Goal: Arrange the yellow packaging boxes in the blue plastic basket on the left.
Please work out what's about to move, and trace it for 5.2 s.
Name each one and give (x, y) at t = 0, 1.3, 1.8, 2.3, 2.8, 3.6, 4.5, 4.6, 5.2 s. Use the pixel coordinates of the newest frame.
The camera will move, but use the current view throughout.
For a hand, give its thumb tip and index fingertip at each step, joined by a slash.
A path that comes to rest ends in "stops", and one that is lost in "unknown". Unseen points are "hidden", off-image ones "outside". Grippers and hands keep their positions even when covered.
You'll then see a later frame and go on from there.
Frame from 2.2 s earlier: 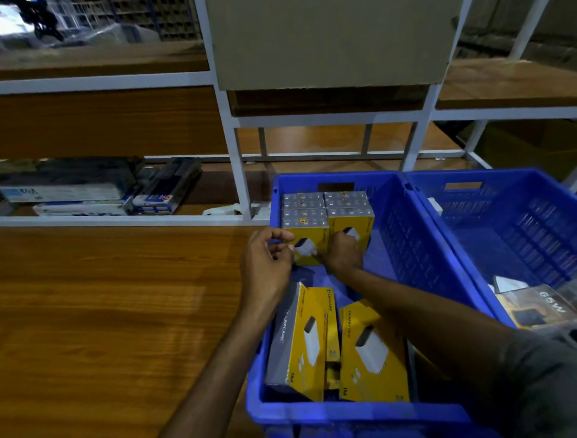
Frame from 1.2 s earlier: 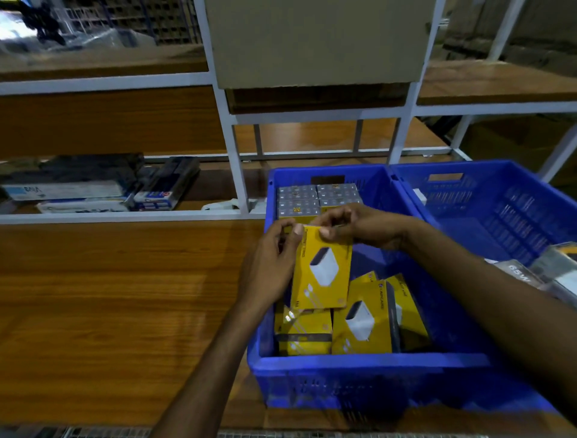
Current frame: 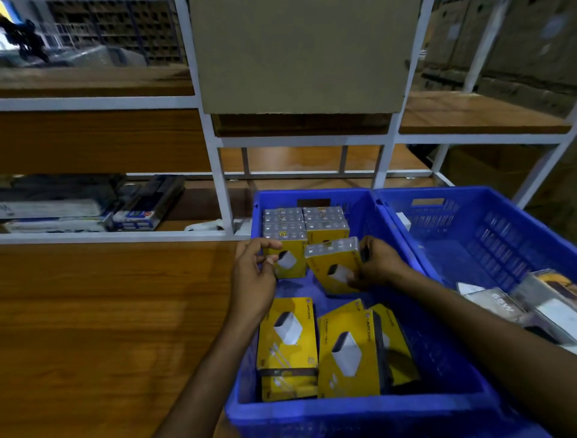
yellow charger box: (334, 266) (331, 251) stops
yellow charger box: (288, 336) (288, 336) (288, 336) (288, 334) (313, 264) (305, 262) (286, 272) (285, 268) (284, 267)
left hand: (268, 258)/(280, 247) (285, 268)/(297, 266) (286, 267)/(296, 265) (273, 260)/(283, 249) (296, 250)/(291, 240) (257, 256)/(245, 237) (258, 253)/(251, 239) (258, 252)/(253, 239) (264, 251)/(263, 244)
right hand: (354, 277)/(363, 258) (314, 275)/(329, 274) (310, 272)/(322, 277) (297, 314)/(312, 306) (327, 252)/(324, 234) (322, 262)/(333, 239) (288, 283)/(309, 294) (291, 277)/(307, 297) (294, 286)/(304, 289)

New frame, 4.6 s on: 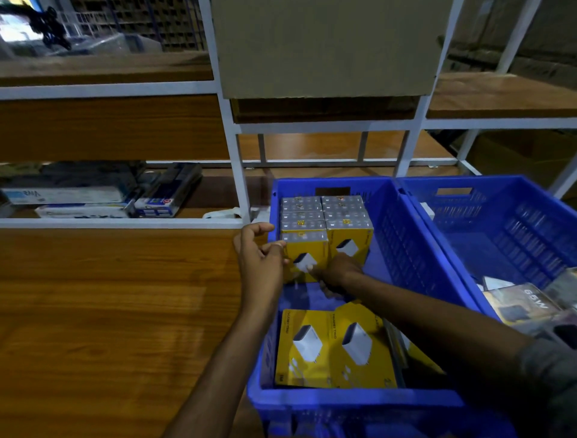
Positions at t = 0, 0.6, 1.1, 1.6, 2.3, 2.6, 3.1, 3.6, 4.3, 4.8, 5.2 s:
yellow charger box: (305, 256) (304, 256) (305, 255) (322, 270) stops
yellow charger box: (362, 346) (362, 346) (362, 346) (365, 347) (362, 275) (353, 259) (354, 245) (365, 263) (353, 254) stops
yellow charger box: (305, 347) (305, 347) (305, 347) (305, 347) (305, 347) (305, 347) (305, 347) (305, 347) (305, 347) (305, 347) (311, 357)
left hand: (278, 240)/(272, 227) (283, 240)/(283, 232) (287, 243)/(290, 238) (330, 299)/(334, 281) (342, 253)/(329, 247) (328, 252)/(320, 234) (316, 261)/(315, 237) (301, 238)/(300, 229) (307, 238)/(308, 236) (308, 239)/(309, 236) (295, 261)/(305, 252)
right hand: (308, 266)/(325, 286) (312, 275)/(322, 279) (309, 280)/(316, 285) (355, 334)/(353, 310) (362, 233)/(357, 235) (360, 242)/(354, 224) (374, 255)/(366, 237) (380, 263)/(377, 236) (356, 256)/(369, 253) (342, 274)/(349, 274) (315, 352)/(321, 315)

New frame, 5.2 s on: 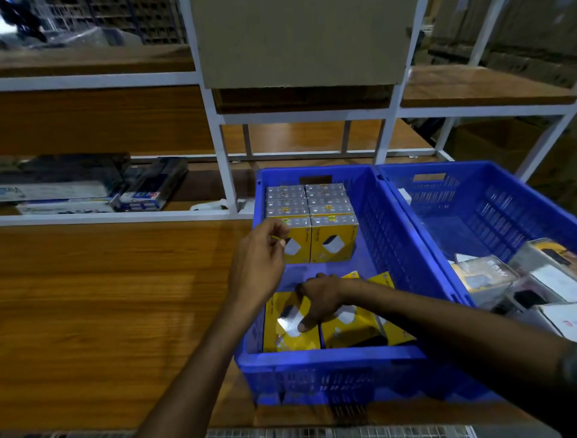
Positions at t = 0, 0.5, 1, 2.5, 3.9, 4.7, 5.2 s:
yellow charger box: (291, 322) (295, 316) (323, 232) (285, 244) (301, 247) stops
yellow charger box: (350, 321) (350, 321) (350, 321) (350, 321) (345, 232) (343, 248) (337, 247)
left hand: (278, 241)/(287, 232) (266, 242)/(277, 225) (299, 247)/(291, 228) (263, 235)/(269, 222) (312, 250)/(310, 229) (302, 247)/(297, 226) (305, 246)/(302, 231)
right hand: (300, 329)/(306, 297) (306, 287)/(298, 272) (332, 232)/(323, 201) (298, 254)/(309, 243) (354, 241)/(354, 216) (358, 251)/(361, 234) (343, 253)/(357, 249)

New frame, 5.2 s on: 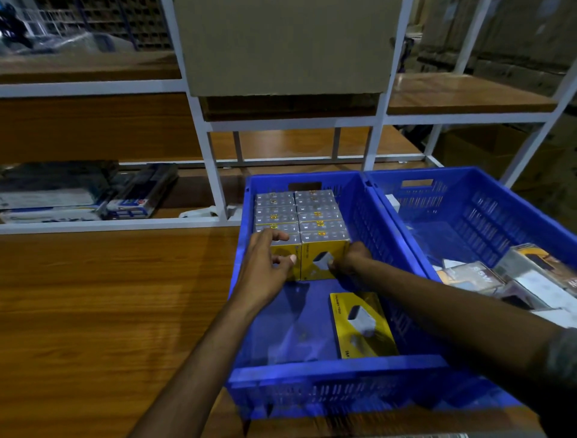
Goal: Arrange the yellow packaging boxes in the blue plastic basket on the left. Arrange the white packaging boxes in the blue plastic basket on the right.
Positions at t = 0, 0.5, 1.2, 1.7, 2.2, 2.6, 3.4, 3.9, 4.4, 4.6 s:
yellow charger box: (362, 325) (362, 325) (349, 338) (313, 262) (312, 233) (278, 249) (279, 269) stops
white and brown 65W charger box: (470, 279) (470, 279) (470, 279) (470, 279) (470, 279) (470, 279) (470, 279) (470, 279) (470, 279) (476, 289)
left hand: (293, 255)/(289, 239) (301, 269)/(298, 254) (312, 306)/(305, 277) (289, 239)/(286, 231) (252, 232)/(258, 223) (236, 235)/(237, 227) (241, 236)/(241, 229) (253, 237)/(256, 231) (414, 238)/(421, 232) (450, 249)/(453, 243)
right hand: (333, 260)/(347, 256) (339, 281)/(348, 278) (346, 340)/(350, 323) (329, 249)/(324, 232) (356, 242)/(340, 225) (292, 255)/(306, 236) (282, 276)/(304, 287) (302, 279)/(303, 281) (418, 226)/(416, 221) (473, 292)/(436, 260)

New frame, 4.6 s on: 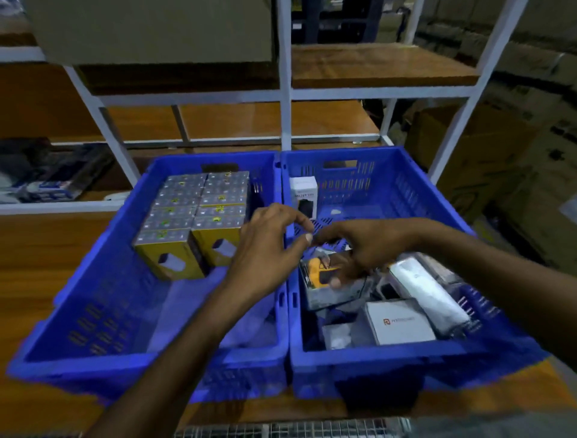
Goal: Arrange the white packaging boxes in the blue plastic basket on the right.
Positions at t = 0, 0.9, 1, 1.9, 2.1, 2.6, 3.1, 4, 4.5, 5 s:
white and brown 65W charger box: (334, 278) (355, 181) (361, 175) (399, 154) (384, 166) (354, 180) stops
white and brown 65W charger box: (435, 269) (435, 269) (435, 269) (435, 269) (435, 269) (435, 269) (435, 269) (400, 206) (372, 179) (372, 192)
left hand: (307, 235)/(310, 229) (328, 168)/(330, 181) (332, 176)/(330, 179) (305, 205)/(303, 175) (305, 204)/(308, 180) (312, 208)/(317, 199) (321, 208)/(322, 202) (380, 216)/(367, 215) (357, 181)/(345, 179) (369, 211)/(363, 178)
right hand: (335, 280)/(314, 246) (354, 208)/(342, 156) (358, 211)/(351, 144) (368, 200)/(363, 175) (371, 203)/(371, 166) (344, 202)/(351, 179) (344, 205)/(354, 198) (393, 186)/(401, 185) (385, 169)/(387, 171) (380, 204)/(369, 168)

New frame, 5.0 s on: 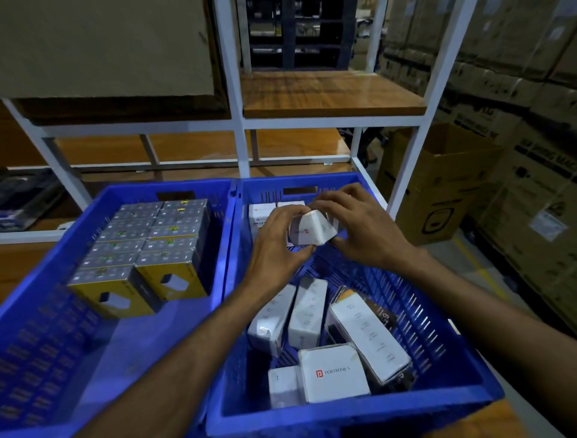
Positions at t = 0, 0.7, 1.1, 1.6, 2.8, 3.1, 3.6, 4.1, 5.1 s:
white and brown 65W charger box: (314, 227) (318, 211) (319, 220) (312, 217) (319, 219) (317, 219) (317, 220) hidden hidden
white and brown 65W charger box: (272, 319) (272, 319) (272, 319) (272, 319) (272, 319) (272, 319) (267, 313) (294, 244) (264, 206)
left hand: (314, 245)/(306, 212) (313, 246)/(305, 202) (306, 220)/(305, 205) (294, 237)/(289, 207) (277, 225)/(275, 213) (268, 230)/(267, 217) (257, 231)/(271, 220) (288, 226)/(279, 216) (260, 220)/(252, 191)
right hand: (329, 236)/(315, 201) (321, 205)/(331, 188) (329, 235)/(318, 183) (325, 242)/(319, 198) (331, 224)/(341, 216) (296, 236)/(309, 233) (283, 309)/(255, 288) (296, 239)/(288, 209) (283, 216)/(279, 171)

